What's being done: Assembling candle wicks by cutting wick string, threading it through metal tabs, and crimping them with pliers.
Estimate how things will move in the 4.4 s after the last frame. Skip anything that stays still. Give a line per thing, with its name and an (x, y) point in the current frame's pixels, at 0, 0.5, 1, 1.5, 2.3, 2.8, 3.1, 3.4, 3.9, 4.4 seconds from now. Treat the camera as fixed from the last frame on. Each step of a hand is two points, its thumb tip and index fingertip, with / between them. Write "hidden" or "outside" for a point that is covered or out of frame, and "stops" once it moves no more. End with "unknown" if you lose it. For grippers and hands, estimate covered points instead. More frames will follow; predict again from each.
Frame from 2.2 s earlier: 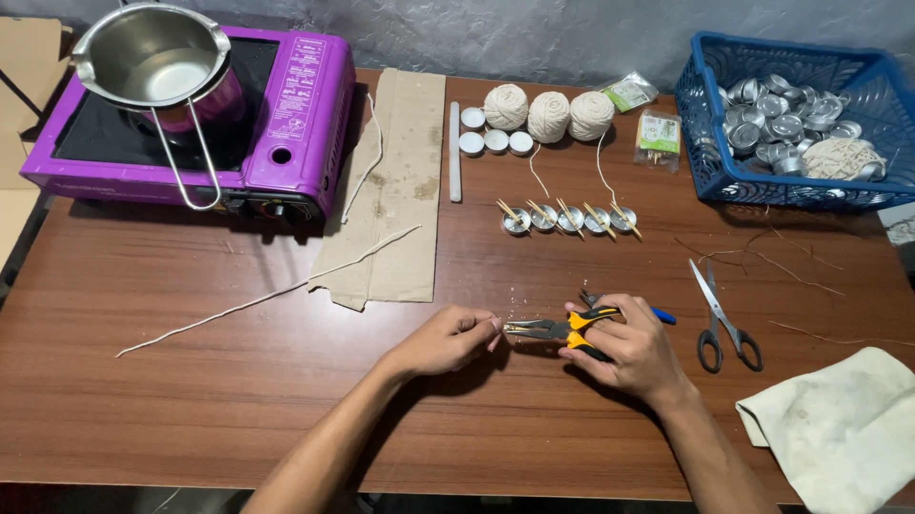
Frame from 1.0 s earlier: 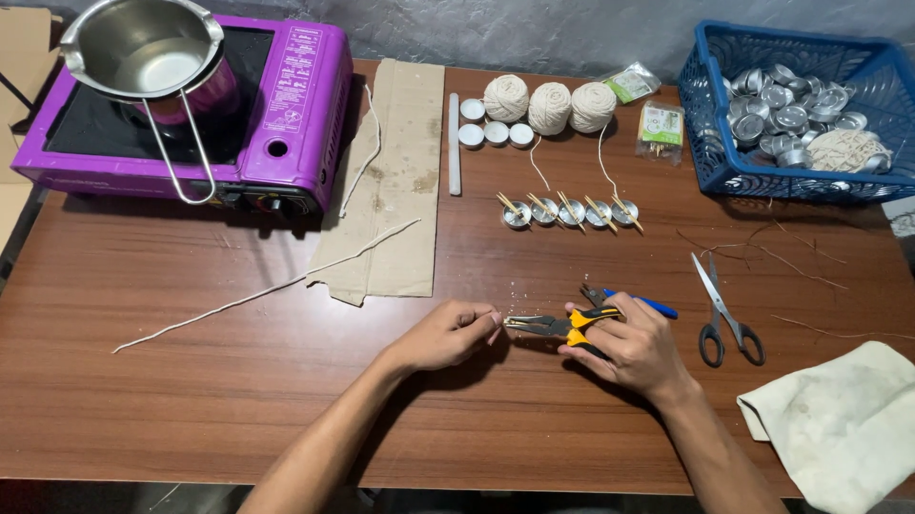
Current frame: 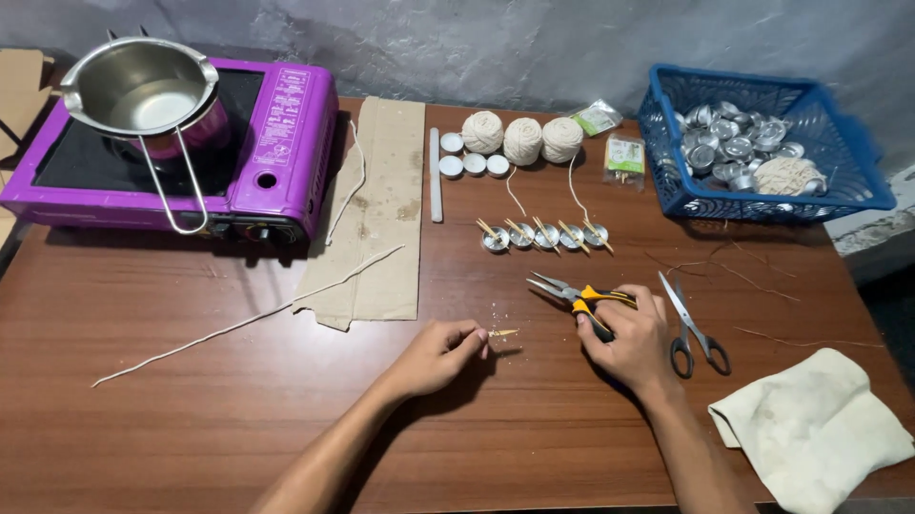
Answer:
yellow and black needle-nose pliers: (580, 300) (554, 301) (552, 296) (555, 294) (561, 296) (623, 318) (676, 312) (705, 306) (717, 302) (732, 297)
blue-handled cutters: (604, 314) (604, 314) (604, 314) (604, 314) (594, 338) (650, 365) (692, 364) (710, 370) (749, 348) (749, 348)
wick with wooden stick holder: (499, 333) (498, 329) (505, 338) (512, 354) (484, 303) (491, 307) (491, 307) (489, 307) stops
black-handled scissors: (688, 324) (688, 324) (688, 324) (688, 324) (688, 324) (688, 324) (706, 309) (733, 313) (742, 311) (742, 311)
left hand: (485, 332)/(485, 355) (485, 331)/(486, 352) (493, 339)/(490, 361) (505, 354)/(497, 369) (470, 312)/(476, 333) stops
right hand: (581, 316)/(602, 332) (550, 319)/(567, 323) (544, 326)/(555, 312) (519, 357)/(519, 350) (565, 329)/(564, 306) (626, 346)/(630, 337) (669, 340)/(679, 328) (691, 328)/(702, 318) (661, 270)/(674, 262) (636, 271)/(651, 267)

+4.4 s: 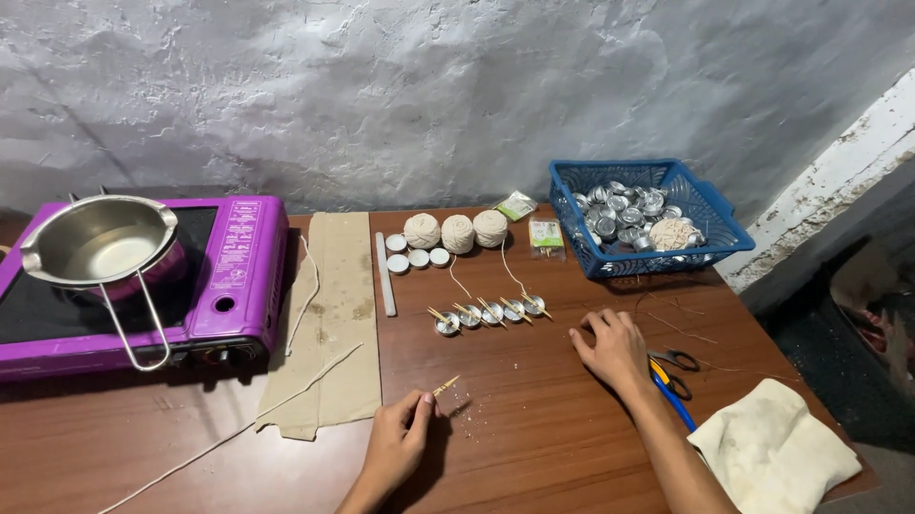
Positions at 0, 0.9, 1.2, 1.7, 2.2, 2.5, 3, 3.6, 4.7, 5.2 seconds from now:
wick with wooden stick holder: (445, 385) (442, 382) (440, 382) (439, 381) (438, 384) (438, 381) (439, 381) (442, 383) (444, 383) (464, 406)
empty aluminum tealight cup: hidden hidden hidden hidden hidden (636, 203) (564, 331) (557, 340) (546, 328) (545, 329)
left hand: (430, 397)/(438, 420) (426, 391)/(434, 416) (424, 391)/(432, 415) (424, 389)/(433, 413) (422, 390)/(433, 412) (422, 388)/(429, 416) (424, 391)/(429, 415) (426, 393)/(432, 418) (428, 394)/(435, 418) (448, 413)/(438, 436)
right hand: (574, 333)/(586, 328) (572, 332)/(584, 324) (603, 292)/(604, 294) (606, 227)/(590, 214) (597, 233)/(594, 226) (624, 203)/(632, 199) (550, 342)/(571, 313) (554, 355)/(561, 330) (548, 342)/(553, 329) (504, 397)/(500, 379)

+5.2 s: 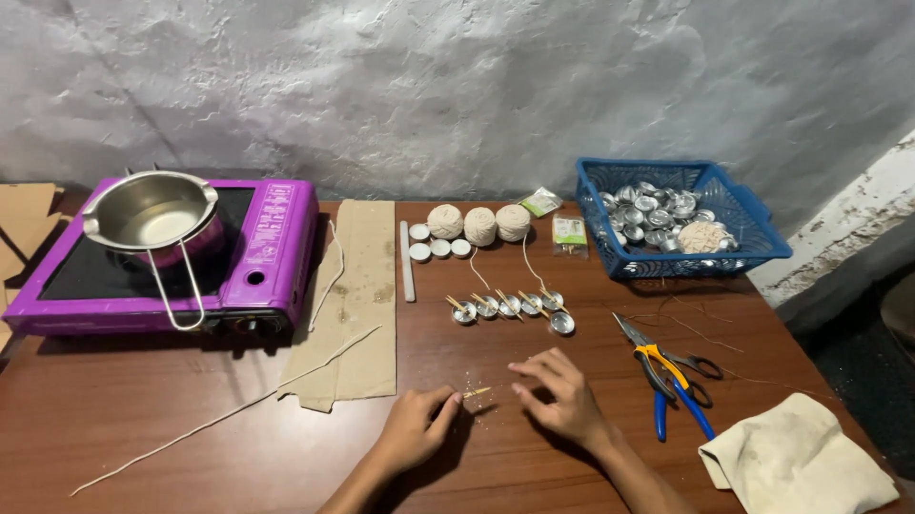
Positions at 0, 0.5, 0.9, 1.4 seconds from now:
wick with wooden stick holder: (475, 393) (479, 404) (479, 403) (514, 357)
right hand: (515, 387)/(512, 368) (490, 406)/(488, 396) (491, 407)/(483, 395) (540, 367)/(531, 355)

